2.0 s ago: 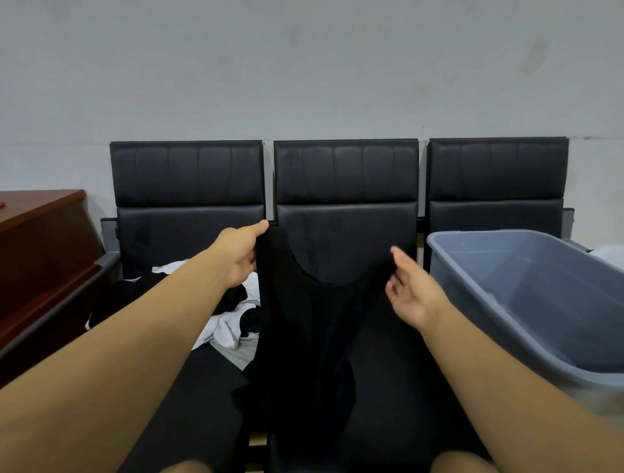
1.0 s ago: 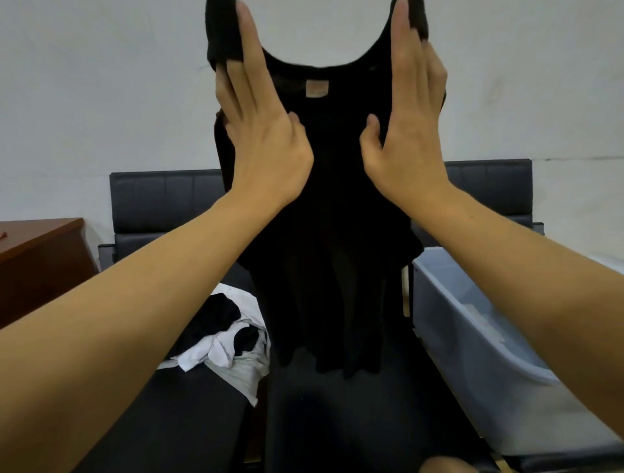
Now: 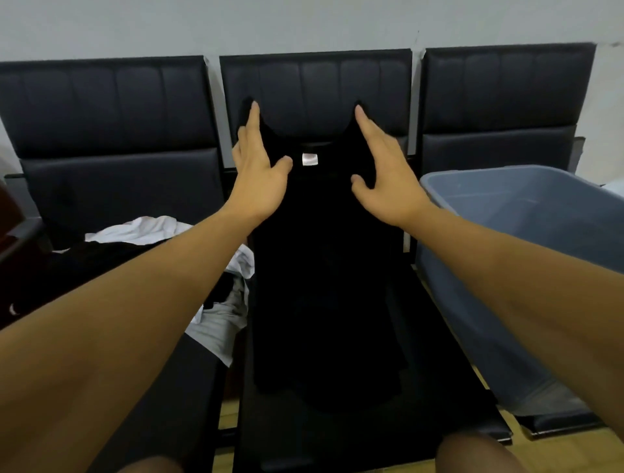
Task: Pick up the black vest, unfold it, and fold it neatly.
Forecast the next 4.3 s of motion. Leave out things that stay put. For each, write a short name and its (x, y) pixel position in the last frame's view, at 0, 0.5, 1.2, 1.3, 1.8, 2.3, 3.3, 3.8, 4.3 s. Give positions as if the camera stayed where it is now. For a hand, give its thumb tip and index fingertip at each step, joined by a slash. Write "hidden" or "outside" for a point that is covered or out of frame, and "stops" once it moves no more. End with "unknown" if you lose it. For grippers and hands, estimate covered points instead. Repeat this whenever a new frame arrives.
black vest: (324, 283) (323, 341) (327, 332) (327, 331) (335, 340) (328, 338) (329, 342) (327, 341) (335, 346)
left hand: (284, 160)/(254, 106) (290, 373)/(290, 371) (332, 348)/(298, 336) (336, 352)/(301, 332) (289, 340)/(304, 305) (361, 356)/(358, 329) (320, 424)/(317, 389) (280, 411)/(295, 387) (289, 339)/(296, 351)
right hand: (357, 178)/(361, 112) (363, 346)/(364, 366) (358, 299)/(347, 282) (355, 299)/(349, 285) (368, 354)/(380, 364) (356, 298)/(351, 282) (390, 412)/(376, 377) (388, 381)/(373, 369) (382, 337)/(381, 340)

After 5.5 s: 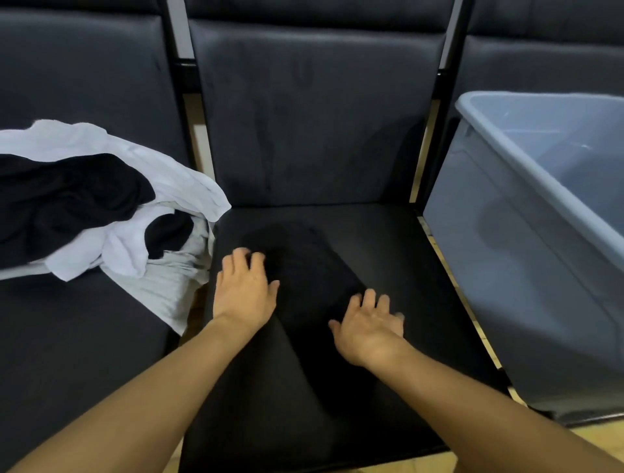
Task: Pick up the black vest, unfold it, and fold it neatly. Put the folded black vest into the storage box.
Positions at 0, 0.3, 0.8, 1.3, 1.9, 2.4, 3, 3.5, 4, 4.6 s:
black vest: (312, 307) (314, 322) (312, 316) (311, 290) (306, 323) (302, 324) (320, 304) (567, 104) (535, 199) (535, 199)
left hand: (274, 283)/(257, 259) (282, 296)/(258, 312) (294, 274)/(275, 283) (280, 246)/(278, 230) (299, 300)/(298, 272) (271, 280)/(231, 267) (307, 269)/(286, 259) (558, 66)/(524, 62) (559, 119)/(517, 115) (343, 157)/(347, 150)
right hand: (334, 315)/(359, 293) (345, 289)/(369, 296) (327, 290)/(342, 295) (324, 257)/(363, 227) (308, 304)/(311, 276) (322, 302)/(355, 310) (342, 286)/(355, 278) outside outside/(622, 143) (431, 128)/(426, 118)

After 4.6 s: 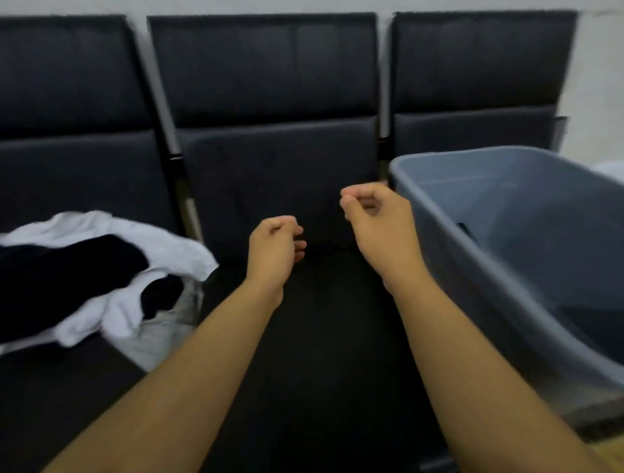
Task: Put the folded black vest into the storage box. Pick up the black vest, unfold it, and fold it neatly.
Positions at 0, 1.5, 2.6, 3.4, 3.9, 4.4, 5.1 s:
black vest: (54, 281) (19, 295) (278, 344) (241, 324) (215, 351) (233, 332) (209, 106)
left hand: (291, 221)/(294, 215) (200, 278)/(206, 270) (272, 331)/(263, 304) (193, 247)/(201, 267) (100, 244)/(109, 261) (89, 300)/(63, 307) outside/(17, 72)
right hand: (346, 197)/(341, 191) (223, 271)/(220, 289) (319, 327)/(308, 306) (301, 282)/(318, 298) (351, 414)/(358, 386) (417, 278)/(424, 290) outside

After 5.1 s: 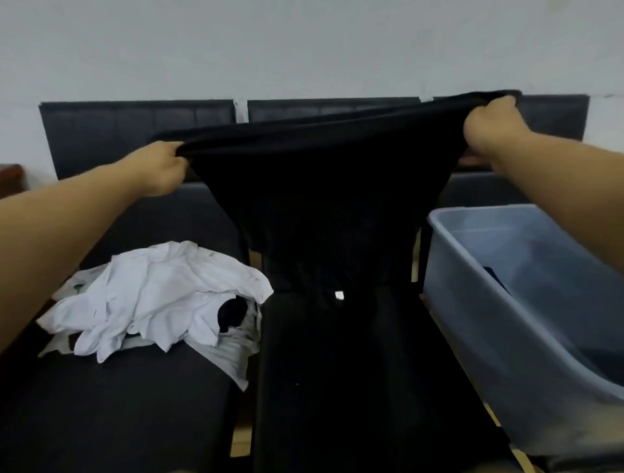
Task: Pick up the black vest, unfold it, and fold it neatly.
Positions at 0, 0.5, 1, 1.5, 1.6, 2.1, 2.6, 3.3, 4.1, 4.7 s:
black vest: (327, 195) (340, 337) (335, 424) (327, 384) (327, 373) (334, 355) (337, 356) (332, 377) (327, 383) (327, 339)
left hand: (178, 160)/(194, 162) (221, 325)/(213, 331) outside/(134, 455) (201, 344)/(170, 359) (215, 328)/(191, 347) (250, 303)/(229, 321) (321, 325)/(312, 323) (297, 370)/(325, 342) (287, 353)/(275, 361) (277, 307)/(279, 294)
right hand: (473, 123)/(484, 111) (462, 301)/(460, 281) (510, 427)/(532, 441) (439, 315)/(452, 321) (431, 304)/(444, 311) (400, 288)/(415, 292) (345, 306)/(342, 300) (346, 363)/(369, 348) (361, 345)/(374, 350) (365, 311)/(374, 288)

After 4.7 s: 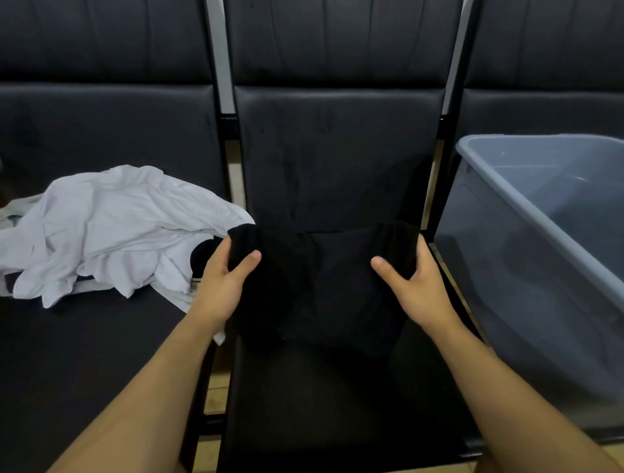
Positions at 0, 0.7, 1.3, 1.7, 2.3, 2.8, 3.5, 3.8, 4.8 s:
black vest: (322, 291) (324, 345) (324, 333) (327, 334) (327, 317) (329, 301) (331, 331) stops
left hand: (258, 250)/(260, 233) (263, 295)/(255, 290) (309, 332)/(307, 319) (305, 322)/(265, 312) (305, 272)/(297, 277) (289, 266)/(284, 256) (332, 327)/(323, 298) (335, 340)/(331, 305) (325, 322)/(306, 308)
right hand: (374, 258)/(386, 229) (380, 298)/(392, 283) (350, 337)/(356, 330) (349, 326)/(377, 334) (356, 280)/(361, 289) (357, 273)/(381, 250) (339, 322)/(338, 296) (337, 332)/(342, 299) (348, 323)/(362, 307)

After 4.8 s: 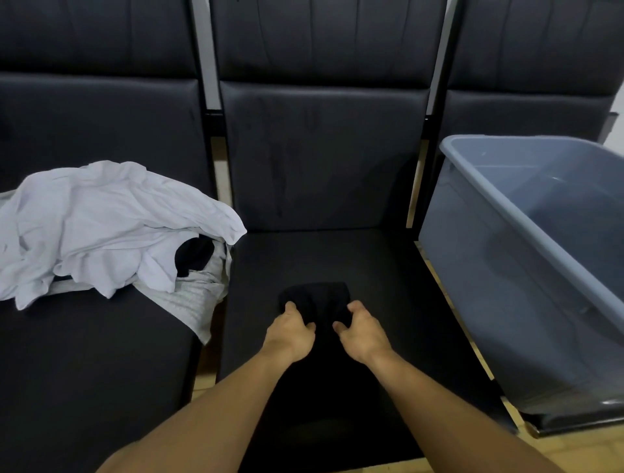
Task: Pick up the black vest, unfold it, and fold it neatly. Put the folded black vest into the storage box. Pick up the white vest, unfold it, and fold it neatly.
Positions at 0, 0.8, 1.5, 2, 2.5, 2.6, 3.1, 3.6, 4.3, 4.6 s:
black vest: (322, 327) (595, 150) (529, 220) (551, 234) hidden hidden hidden hidden hidden hidden
white vest: (102, 210) (102, 210) (102, 210) (102, 210) (102, 210) (102, 210) (77, 214) (171, 301) (296, 352) (335, 316)
left hand: (312, 320)/(293, 306) (589, 110)/(568, 100) (526, 164)/(503, 154) (473, 149)/(478, 150) (236, 220)/(236, 228) (198, 233)/(194, 242) (120, 223)/(115, 219) (268, 271)/(269, 278) (300, 325)/(305, 323) (244, 331)/(237, 309)
right hand: (335, 320)/(348, 304) outside/(615, 113) (555, 183)/(556, 179) (541, 139)/(528, 132) (285, 224)/(281, 214) (259, 231)/(255, 223) (232, 254)/(226, 248) (274, 259)/(250, 280) (366, 293)/(366, 279) (417, 277)/(444, 268)

